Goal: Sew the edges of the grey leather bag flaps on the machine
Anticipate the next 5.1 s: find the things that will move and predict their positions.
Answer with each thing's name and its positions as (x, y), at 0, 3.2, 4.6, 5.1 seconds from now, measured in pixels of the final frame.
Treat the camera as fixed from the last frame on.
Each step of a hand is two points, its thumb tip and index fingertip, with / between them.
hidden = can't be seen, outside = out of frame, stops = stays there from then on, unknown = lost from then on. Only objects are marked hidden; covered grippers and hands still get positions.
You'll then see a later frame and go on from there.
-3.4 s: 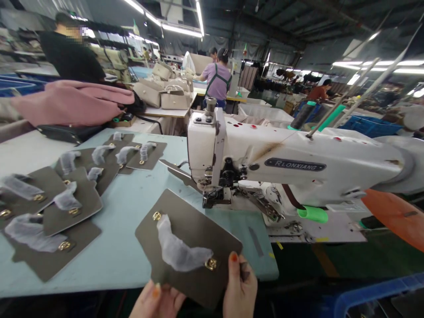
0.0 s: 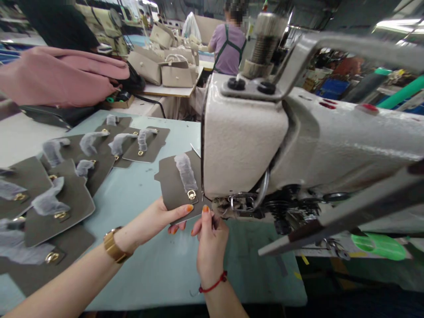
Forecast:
grey leather bag flap with wrapped handle: (184, 185) (186, 229) (164, 221) (165, 217)
small dark metal thread snips: (214, 222) (232, 238) (229, 227) (230, 237)
left hand: (191, 213)/(187, 222) (186, 251)/(191, 217) (197, 222)/(204, 204) (200, 219)/(203, 203)
right hand: (206, 209)/(197, 233) (225, 229)/(217, 239) (216, 222)/(215, 235) (216, 230)/(215, 246)

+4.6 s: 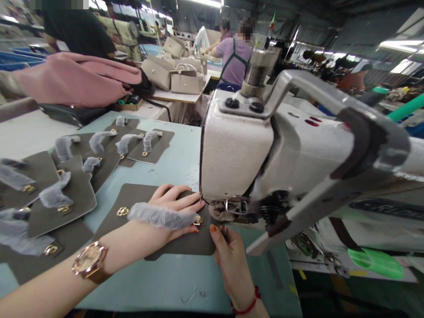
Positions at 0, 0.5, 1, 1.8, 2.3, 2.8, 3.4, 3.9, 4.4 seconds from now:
grey leather bag flap with wrapped handle: (162, 221) (163, 217) (162, 218) (162, 214) (161, 211) (161, 202) (178, 212) (175, 212) (174, 207)
small dark metal thread snips: (225, 232) (225, 242) (228, 241) (220, 244) (224, 234) (226, 227) (226, 228) (225, 230) (220, 258)
left hand: (194, 225)/(202, 207) (197, 222)/(200, 207) (197, 215)/(201, 204) (197, 221)/(200, 208) unknown
right hand: (213, 226)/(210, 239) (211, 234)/(210, 250) (213, 233)/(202, 247) (211, 234)/(205, 259) (214, 225)/(211, 253) (214, 216)/(212, 240) (215, 214)/(214, 241) (215, 217)/(212, 236) (208, 248)/(204, 268)

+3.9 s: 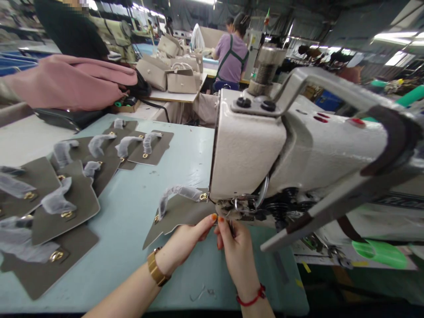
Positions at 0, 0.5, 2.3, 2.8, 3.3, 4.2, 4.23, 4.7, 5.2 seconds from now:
grey leather bag flap with wrapped handle: (180, 212) (179, 207) (181, 227) (175, 237) (205, 264) (212, 269) (211, 269) (208, 278) (208, 262)
small dark metal thread snips: (231, 228) (227, 256) (214, 225) (216, 228) (232, 228) (234, 264) (234, 264) (234, 266) (235, 254)
left hand: (210, 220)/(206, 239) (213, 216)/(207, 229) unknown
right hand: (221, 216)/(219, 235) (215, 247)/(211, 266) (205, 213)/(204, 229) (206, 215)/(203, 231) (217, 222)/(216, 231) (218, 253)/(216, 268) (218, 254)/(216, 269) (219, 255)/(213, 269) (218, 244)/(219, 264)

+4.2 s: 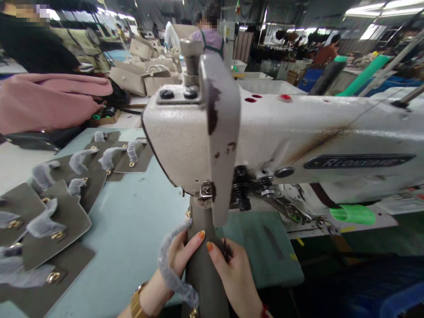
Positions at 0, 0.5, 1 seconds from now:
grey leather bag flap with wrapped handle: (205, 258) (203, 267) (201, 252)
small dark metal thread snips: (227, 250) (226, 251) (225, 241)
left hand: (202, 231)/(205, 220) (205, 228)/(211, 229) (206, 222)/(211, 221)
right hand: (210, 243)/(210, 258) (210, 244)/(208, 258) (208, 234)/(212, 253)

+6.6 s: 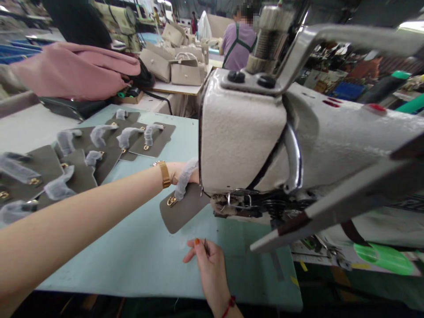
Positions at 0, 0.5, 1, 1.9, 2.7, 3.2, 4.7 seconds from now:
grey leather bag flap with wrapped handle: hidden hidden (195, 220) (196, 222) (199, 218) (199, 215) (207, 226)
small dark metal thread snips: (206, 246) (205, 249) (231, 233) (226, 229) (226, 225) (225, 225) (250, 221)
right hand: (197, 237)/(187, 251) (198, 239)/(185, 258) (220, 224)/(215, 240) (211, 219)/(207, 230) (213, 215)/(210, 226) (213, 214)/(210, 224) (233, 219)/(238, 234)

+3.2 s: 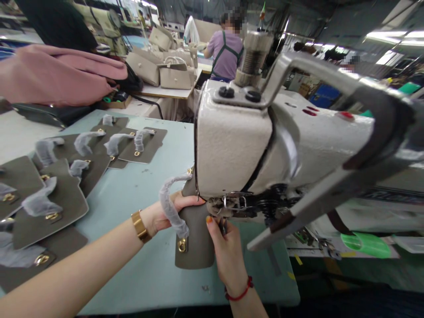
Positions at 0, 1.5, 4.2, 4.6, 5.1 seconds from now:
grey leather bag flap with wrapped handle: (195, 219) (204, 230) (192, 212) (190, 210) (192, 208)
small dark metal thread snips: (223, 227) (246, 221) (230, 248) (223, 238) (224, 237)
left hand: (205, 201)/(203, 205) (212, 216)/(205, 204) (199, 231)/(193, 253) (204, 233)/(205, 245) (200, 227)/(188, 254)
right hand: (210, 217)/(207, 227) (230, 220)/(235, 235) (213, 239)/(206, 254) (209, 225)/(205, 249) (211, 228)/(205, 249)

